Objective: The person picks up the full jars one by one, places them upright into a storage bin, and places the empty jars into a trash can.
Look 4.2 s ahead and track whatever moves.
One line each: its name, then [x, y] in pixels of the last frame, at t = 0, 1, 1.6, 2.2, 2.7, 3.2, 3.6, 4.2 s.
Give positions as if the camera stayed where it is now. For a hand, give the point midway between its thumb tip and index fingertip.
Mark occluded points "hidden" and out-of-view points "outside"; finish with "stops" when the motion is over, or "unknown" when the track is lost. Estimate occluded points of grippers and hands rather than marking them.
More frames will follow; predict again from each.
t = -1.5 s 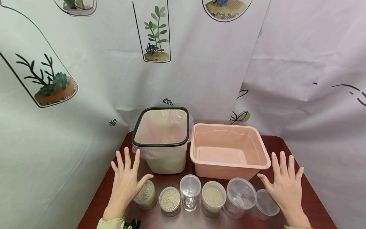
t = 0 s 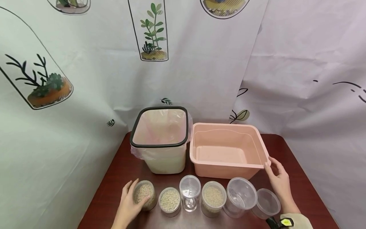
clear jar of pale beans: [146, 195] [145, 194] [141, 180] [156, 168] [182, 156] [199, 148] [203, 146] [210, 149]
left hand: [140, 190] [143, 191] [137, 181] [152, 169] [180, 157] [199, 151] [205, 148] [212, 150]

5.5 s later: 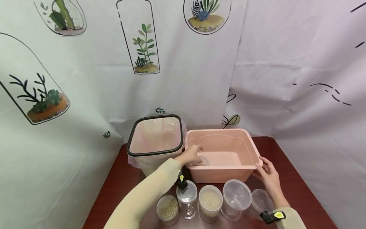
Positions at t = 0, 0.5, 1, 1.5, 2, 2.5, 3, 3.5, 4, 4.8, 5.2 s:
short clear jar of pale beans: [168, 210] [168, 210] [168, 210] [168, 210] [168, 210] [168, 208] [166, 207] [160, 194] [159, 182] [169, 167] [182, 160]
left hand: [201, 157] [202, 154] [196, 158] [179, 173] [169, 193] [169, 213] [167, 210] [161, 196] [160, 184] [169, 169] [184, 163]

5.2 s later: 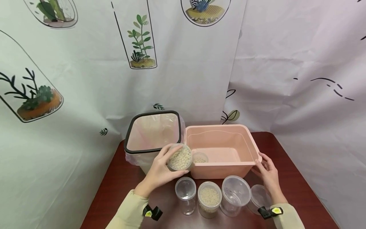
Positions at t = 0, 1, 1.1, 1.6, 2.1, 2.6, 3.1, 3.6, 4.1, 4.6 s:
short clear jar of pale beans: [180, 158] [210, 142] [211, 142] [219, 148] [223, 150] [220, 154] [220, 157] stops
left hand: [182, 161] [211, 141] [213, 140] [220, 146] [224, 149] [223, 155] [217, 158] [216, 153] [211, 150] [202, 155]

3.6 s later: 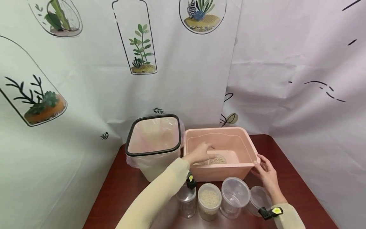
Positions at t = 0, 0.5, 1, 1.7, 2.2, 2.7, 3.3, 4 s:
tall clear jar of rice: [209, 201] [209, 201] [209, 201] [209, 201] [209, 201] [212, 200] [212, 199] [212, 189]
left hand: [215, 154] [210, 151] [201, 156] [188, 175] [204, 189] [214, 198] [212, 204] [211, 191]

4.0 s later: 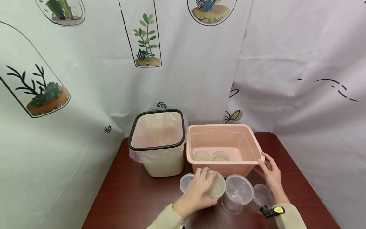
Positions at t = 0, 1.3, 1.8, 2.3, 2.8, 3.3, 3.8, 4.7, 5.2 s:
tall clear jar of rice: [216, 186] [215, 168] [225, 155] [232, 145] [236, 140] [244, 143] [249, 147] [243, 153] [243, 154]
left hand: [215, 189] [218, 168] [229, 156] [235, 144] [240, 139] [247, 143] [250, 149] [240, 154] [241, 153]

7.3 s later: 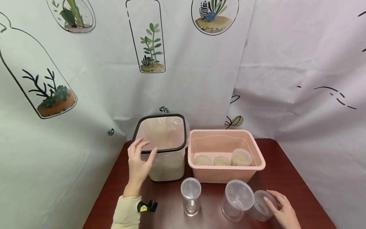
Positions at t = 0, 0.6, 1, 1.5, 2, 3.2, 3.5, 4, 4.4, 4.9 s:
short empty clear jar: [263, 205] [264, 204] [263, 204] [274, 195] [282, 176] [242, 153] [232, 148] [211, 145] [202, 140] [189, 134]
right hand: [266, 197] [261, 206] [262, 207] [276, 198] [282, 181] [242, 159] [231, 154] [210, 152] [200, 147] [186, 141]

